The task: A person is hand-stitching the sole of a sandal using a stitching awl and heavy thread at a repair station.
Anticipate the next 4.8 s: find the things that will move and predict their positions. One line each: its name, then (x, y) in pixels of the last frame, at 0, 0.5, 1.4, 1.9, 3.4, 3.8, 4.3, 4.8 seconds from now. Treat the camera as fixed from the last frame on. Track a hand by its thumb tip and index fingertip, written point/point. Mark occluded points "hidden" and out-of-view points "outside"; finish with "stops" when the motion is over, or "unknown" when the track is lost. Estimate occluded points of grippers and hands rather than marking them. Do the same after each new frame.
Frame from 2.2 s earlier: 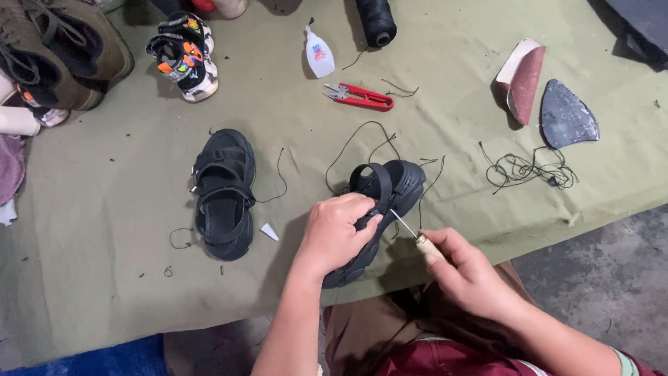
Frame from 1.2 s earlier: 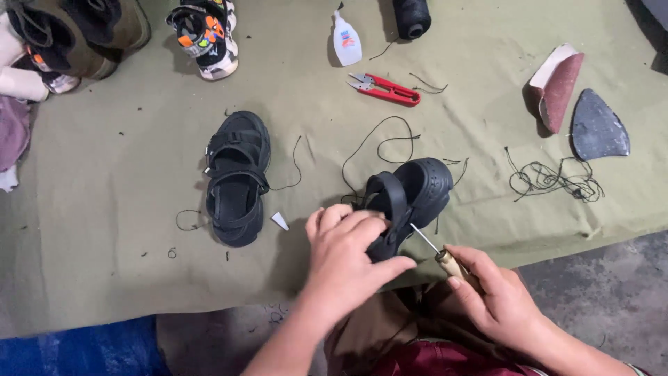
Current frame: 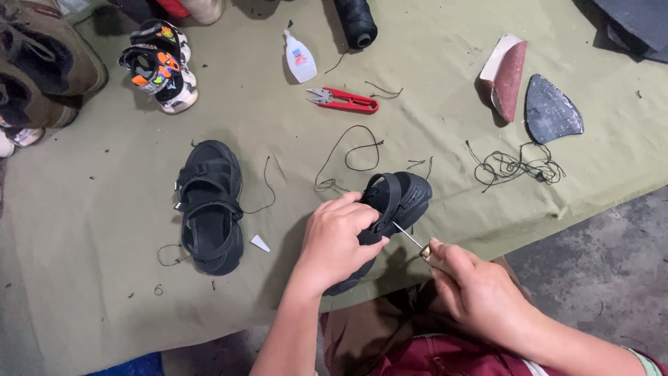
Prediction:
wooden-handled stitching awl: (430, 254) (430, 250) (430, 247) (426, 241) (431, 262) (434, 258) (430, 249) (429, 246)
left hand: (383, 240)/(373, 227) (382, 238)/(375, 229) (380, 236)/(372, 228) (380, 235)/(372, 231) (378, 242)/(373, 240) (385, 236)/(384, 230) (381, 232)/(371, 229) (380, 227)/(364, 230)
right hand: (436, 277)/(436, 256) (441, 268)/(433, 242) (431, 257)/(423, 241) (432, 256)/(426, 235) (435, 281)/(432, 250) (434, 272)/(434, 248) (430, 259)/(428, 251) (430, 255)/(425, 244)

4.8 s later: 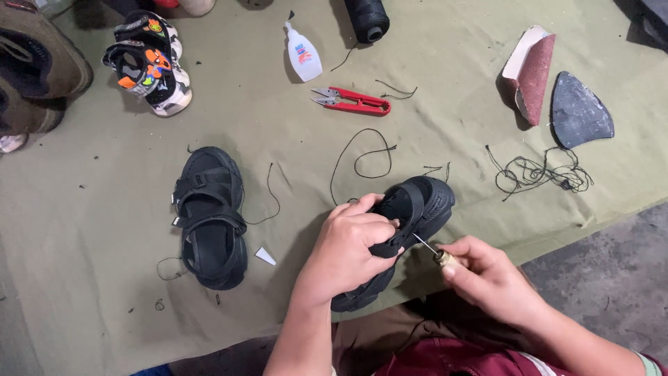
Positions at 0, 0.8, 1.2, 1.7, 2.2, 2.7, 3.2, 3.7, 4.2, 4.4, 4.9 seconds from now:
black sandal: (402, 232) (400, 229) (400, 229) (401, 229) (400, 229) (407, 239) (406, 242) (409, 246) (409, 240) (411, 239) (408, 234)
wooden-handled stitching awl: (446, 260) (443, 257) (445, 252) (446, 251) (454, 262) stops
left hand: (396, 245)/(379, 249) (394, 245)/(375, 249) (392, 243)/(377, 248) (396, 250)/(384, 251) (401, 255)/(400, 266) (417, 272)/(403, 272) (408, 285)/(406, 274) (391, 250)/(392, 254) (393, 244)/(387, 255) (386, 252)/(392, 253) (398, 251)/(400, 253)
right hand: (447, 269)/(442, 258) (441, 269)/(441, 248) (441, 264)/(442, 246) (444, 260)/(439, 249) (450, 270)/(455, 249) (448, 274)/(448, 252) (453, 273)/(445, 253) (447, 278)/(444, 254) (444, 275)/(446, 257) (443, 273)/(445, 255) (440, 270)/(440, 252)

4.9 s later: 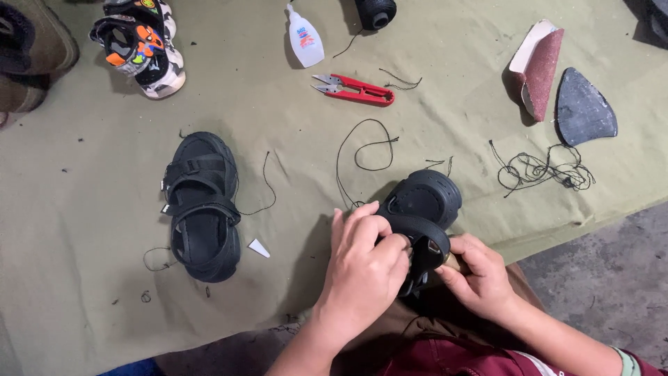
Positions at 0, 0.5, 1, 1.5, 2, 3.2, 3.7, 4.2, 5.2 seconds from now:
black sandal: (411, 228) (412, 230) (415, 248) (422, 253) (410, 240) (417, 240) (409, 240) (406, 239) (404, 237)
wooden-handled stitching awl: (453, 262) (448, 255) (445, 260) (439, 264) (446, 266) (457, 283) (457, 287) (460, 291) (480, 306)
black stitching thread: (356, 161) (368, 169) (387, 173) (390, 176) (380, 172) (384, 173) (378, 171) (374, 171) (371, 170)
left hand: (400, 245)/(402, 247) (420, 277)/(415, 280) (462, 308)/(442, 306) (444, 287)/(439, 286) (421, 260)/(417, 249) (417, 255)/(422, 265) (407, 252)/(410, 256) (404, 256)/(406, 249) (408, 270)/(404, 244)
right hand: (439, 266)/(439, 248) (440, 265)/(443, 236) (434, 270)/(442, 266) (427, 274)/(436, 265) (428, 272)/(429, 255) (444, 279)/(421, 266) (442, 285)/(431, 283) (445, 286)/(434, 288) (454, 287)/(444, 295)

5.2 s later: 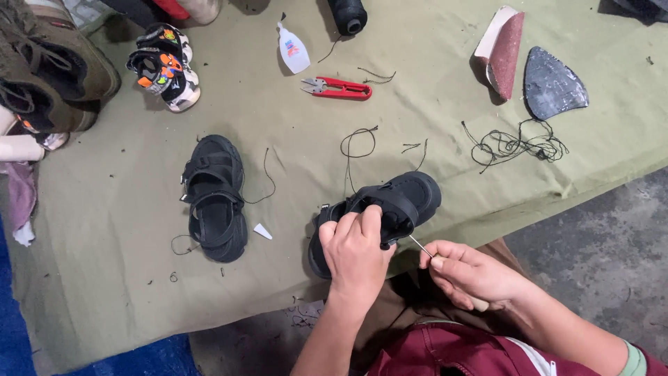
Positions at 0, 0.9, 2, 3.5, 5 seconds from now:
black sandal: (380, 214) (378, 216) (375, 202) (370, 202) (369, 199)
wooden-handled stitching awl: (447, 272) (439, 264) (482, 153) (500, 139) (500, 139)
left hand: (389, 246)/(375, 218) (390, 249)/(388, 211) (375, 228)/(375, 190) (371, 226)/(367, 191) (370, 223)/(363, 191)
right hand: (432, 260)/(423, 269) (432, 270)/(425, 265) (472, 172)/(476, 152) (392, 215)/(391, 209) (399, 214)/(397, 214)

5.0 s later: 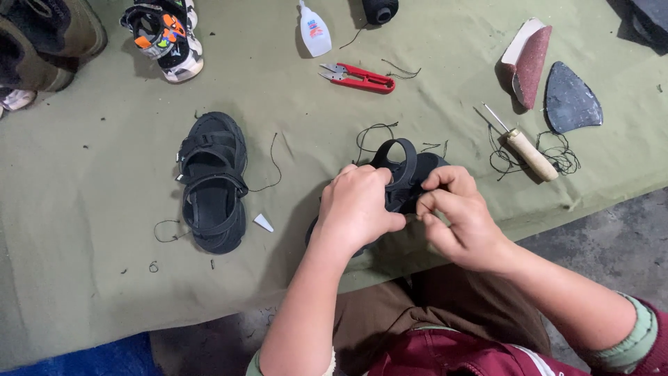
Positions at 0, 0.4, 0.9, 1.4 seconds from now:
left hand: (395, 220)/(387, 185) (395, 220)/(386, 186) (398, 225)/(386, 185) (413, 226)/(388, 192)
right hand: (425, 212)/(423, 212) (465, 215)/(463, 208) (427, 213)/(431, 205) (451, 221)/(447, 216)

